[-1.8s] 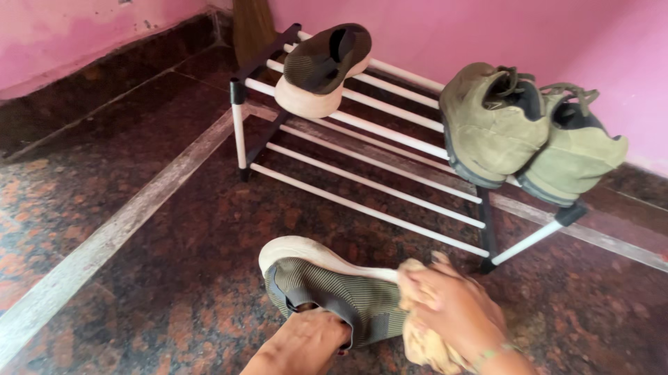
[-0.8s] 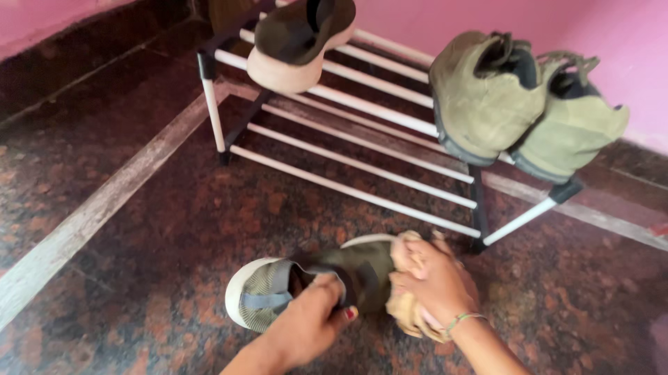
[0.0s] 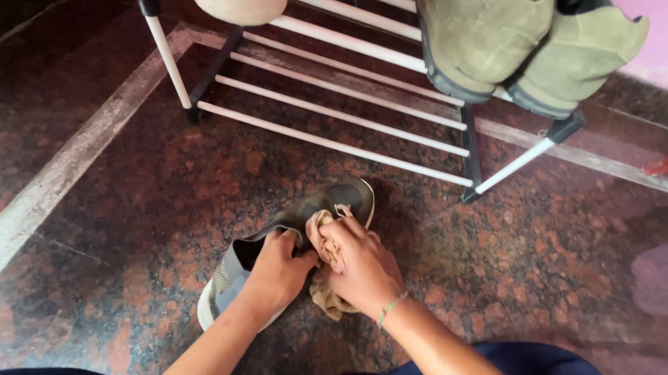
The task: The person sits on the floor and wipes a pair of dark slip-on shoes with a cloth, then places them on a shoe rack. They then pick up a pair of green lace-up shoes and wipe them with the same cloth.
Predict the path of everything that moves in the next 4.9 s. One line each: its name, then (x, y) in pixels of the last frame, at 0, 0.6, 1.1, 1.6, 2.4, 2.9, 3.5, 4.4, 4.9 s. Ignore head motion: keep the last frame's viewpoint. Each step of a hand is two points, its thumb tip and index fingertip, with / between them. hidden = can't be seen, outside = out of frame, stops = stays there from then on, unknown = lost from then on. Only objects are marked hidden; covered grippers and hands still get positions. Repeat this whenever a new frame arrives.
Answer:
dark olive slip-on shoe with white sole: (287, 245) (294, 239) (290, 253) (279, 252) (310, 253) (305, 244) (312, 247) (309, 270) (312, 271)
beige cloth: (330, 266) (354, 245) (358, 244) (358, 239) (373, 259) (348, 285) (345, 308) (380, 293) (399, 314)
left hand: (315, 250)/(302, 244) (291, 283)/(270, 268) (267, 289)/(251, 277) (259, 277)/(243, 270) (278, 265)/(256, 280) (268, 252)/(257, 267) (272, 255)/(256, 268) (281, 268)/(256, 275) (281, 272)/(257, 268)
right hand: (332, 269)/(321, 233) (343, 245)/(348, 216) (341, 241)/(345, 212) (338, 227)/(345, 198) (354, 233)/(361, 196) (330, 282)/(337, 235) (330, 275)/(326, 255) (369, 284)/(369, 263) (390, 296)/(389, 253)

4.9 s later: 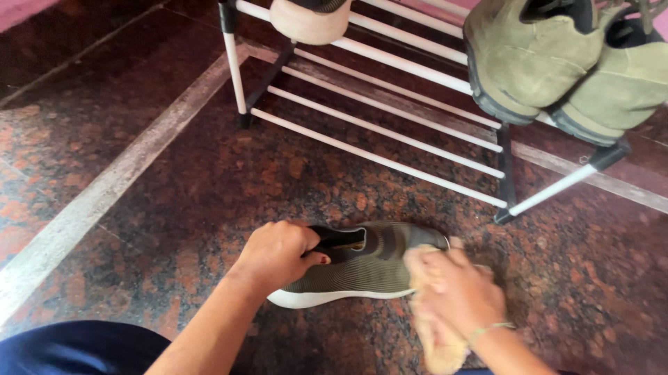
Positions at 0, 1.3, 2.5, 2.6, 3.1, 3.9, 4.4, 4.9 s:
dark olive slip-on shoe with white sole: (355, 262) (350, 248) (313, 242) (313, 240) (312, 246) (314, 243) (321, 248) (313, 252)
beige cloth: (433, 312) (423, 307) (352, 246) (354, 250) (354, 233) (369, 229) (444, 283) (387, 271)
left hand: (326, 261)/(305, 256) (268, 249)/(296, 238) (300, 238)/(310, 230) (302, 253)/(306, 243) (314, 268)/(298, 212) (317, 247)/(310, 232) (327, 218)/(322, 220) (321, 214)/(319, 221)
right hand: (425, 295)/(425, 254) (413, 279)/(410, 255) (345, 259)/(336, 243) (354, 264)/(342, 252) (357, 239)/(348, 214) (378, 247)/(359, 208) (454, 298)/(421, 272) (377, 295)/(360, 277)

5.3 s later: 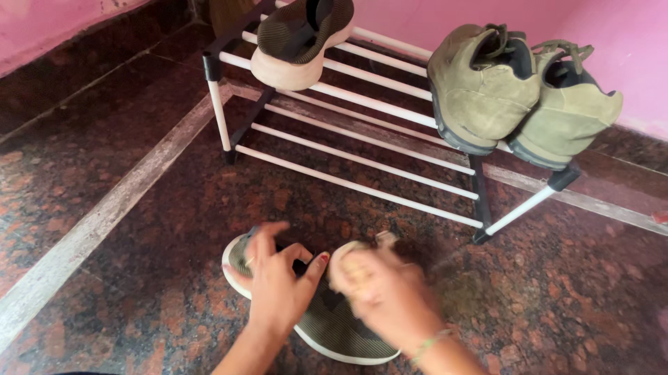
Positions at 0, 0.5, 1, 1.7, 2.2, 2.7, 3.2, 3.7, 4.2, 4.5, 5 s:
dark olive slip-on shoe with white sole: (315, 302) (319, 291) (330, 295) (309, 274) (317, 270) (328, 256) (334, 259) (348, 262) (371, 280) (359, 286) (380, 276)
beige cloth: (360, 271) (354, 287) (355, 330) (360, 344) (352, 322) (377, 312) (380, 312) (404, 284) (323, 281) (346, 273) (309, 273)
left hand: (324, 262)/(310, 267) (320, 249)/(296, 230) (303, 286)/(307, 273) (287, 283)/(276, 239) (291, 285)/(285, 240) (371, 356)/(323, 273) (346, 348)/(308, 260) (339, 350)/(301, 261) (283, 330)/(287, 293) (287, 320)/(304, 277) (294, 307)/(298, 294)
right hand: (356, 304)/(349, 272) (341, 314)/(345, 269) (372, 360)/(344, 323) (366, 368)/(351, 348) (364, 344)/(345, 322) (384, 333)/(379, 301) (388, 325)/(377, 294) (419, 299)/(411, 266) (302, 312)/(307, 272) (344, 302)/(342, 274) (299, 301)/(303, 267)

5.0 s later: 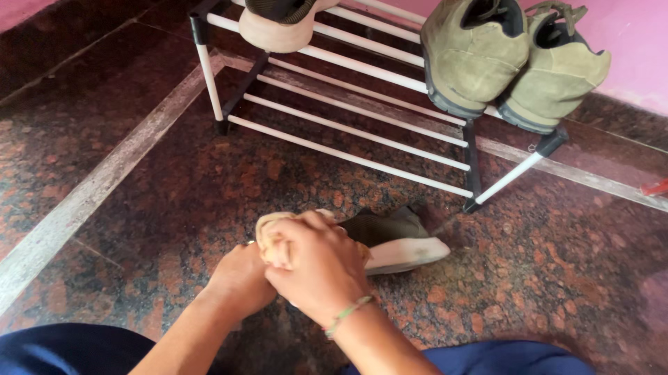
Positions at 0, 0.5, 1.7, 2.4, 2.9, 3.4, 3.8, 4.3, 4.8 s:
dark olive slip-on shoe with white sole: (360, 247) (356, 259) (342, 228) (354, 246) (337, 255) (319, 245) (328, 244) (315, 247) (325, 248)
beige cloth: (287, 240) (425, 251) (339, 249) (278, 252) (400, 274) (359, 260) (372, 240) (406, 260) (295, 286)
left hand: (276, 276)/(281, 265) (267, 280)/(301, 241) (276, 275)/(283, 231) (271, 262)/(271, 252) (254, 252)/(291, 230) (268, 291)/(267, 211) (271, 297)/(267, 212) (272, 298)/(269, 225) (265, 288)/(274, 222)
right hand: (278, 266)/(281, 234) (410, 258)/(418, 237) (333, 273)/(332, 245) (279, 271)/(276, 241) (392, 296)/(395, 266) (357, 290)/(347, 269) (366, 266)/(374, 236) (394, 276)/(398, 253) (293, 310)/(285, 293)

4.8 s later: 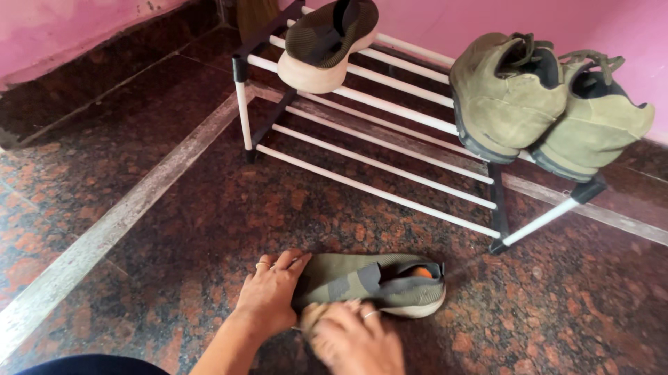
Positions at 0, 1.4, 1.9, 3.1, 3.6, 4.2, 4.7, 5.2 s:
dark olive slip-on shoe with white sole: (357, 284) (347, 282) (360, 293) (354, 284) (360, 303) (357, 308) stops
beige cloth: (326, 323) (391, 315) (441, 314) (420, 317) (420, 298) (385, 320) (390, 323) (422, 277)
left hand: (294, 323)/(307, 254) (363, 303)/(323, 243) (339, 303)/(335, 241) (367, 347)/(355, 295) (353, 327)/(379, 257) (350, 353)/(334, 328) outside/(326, 344) (333, 352)/(336, 329)
right hand: (323, 349)/(315, 330) (390, 339)/(390, 310) (434, 326)/(432, 300) (423, 345)/(413, 306) (407, 307)/(411, 253) (391, 346)/(372, 302) (375, 340)/(377, 319) (417, 293)/(412, 272)

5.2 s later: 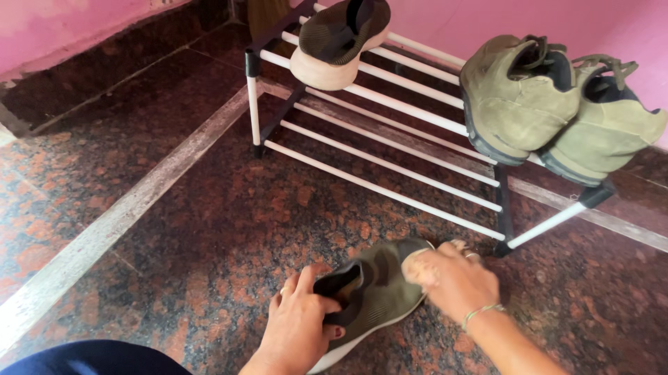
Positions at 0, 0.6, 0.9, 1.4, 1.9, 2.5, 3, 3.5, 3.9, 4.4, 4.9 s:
dark olive slip-on shoe with white sole: (360, 302) (363, 287) (356, 287) (357, 286) (356, 283) (352, 276) (348, 268) (363, 291) (364, 281) (358, 289) (353, 274)
beige cloth: (428, 269) (428, 277) (422, 282) (423, 273) (367, 320) (341, 336) (360, 293) (392, 321) (338, 326) (428, 291) (371, 306)
left hand: (338, 341)/(342, 319) (337, 334)/(337, 310) (318, 329)/(341, 315) (324, 333)/(351, 327) (328, 344)/(345, 316) (333, 272)/(332, 273) (331, 261)/(335, 269) (349, 285)/(343, 286) (350, 281)/(343, 275) (350, 289)/(338, 283) (349, 271)/(329, 269)
right hand: (422, 285)/(417, 264) (421, 282)/(427, 255) (412, 286)/(419, 267) (424, 288)/(424, 271) (350, 332)/(357, 297) (339, 343)/(333, 322) (359, 307)/(348, 283) (394, 342)/(378, 317) (343, 344)/(328, 323) (425, 311)/(414, 282) (376, 325)/(360, 294)

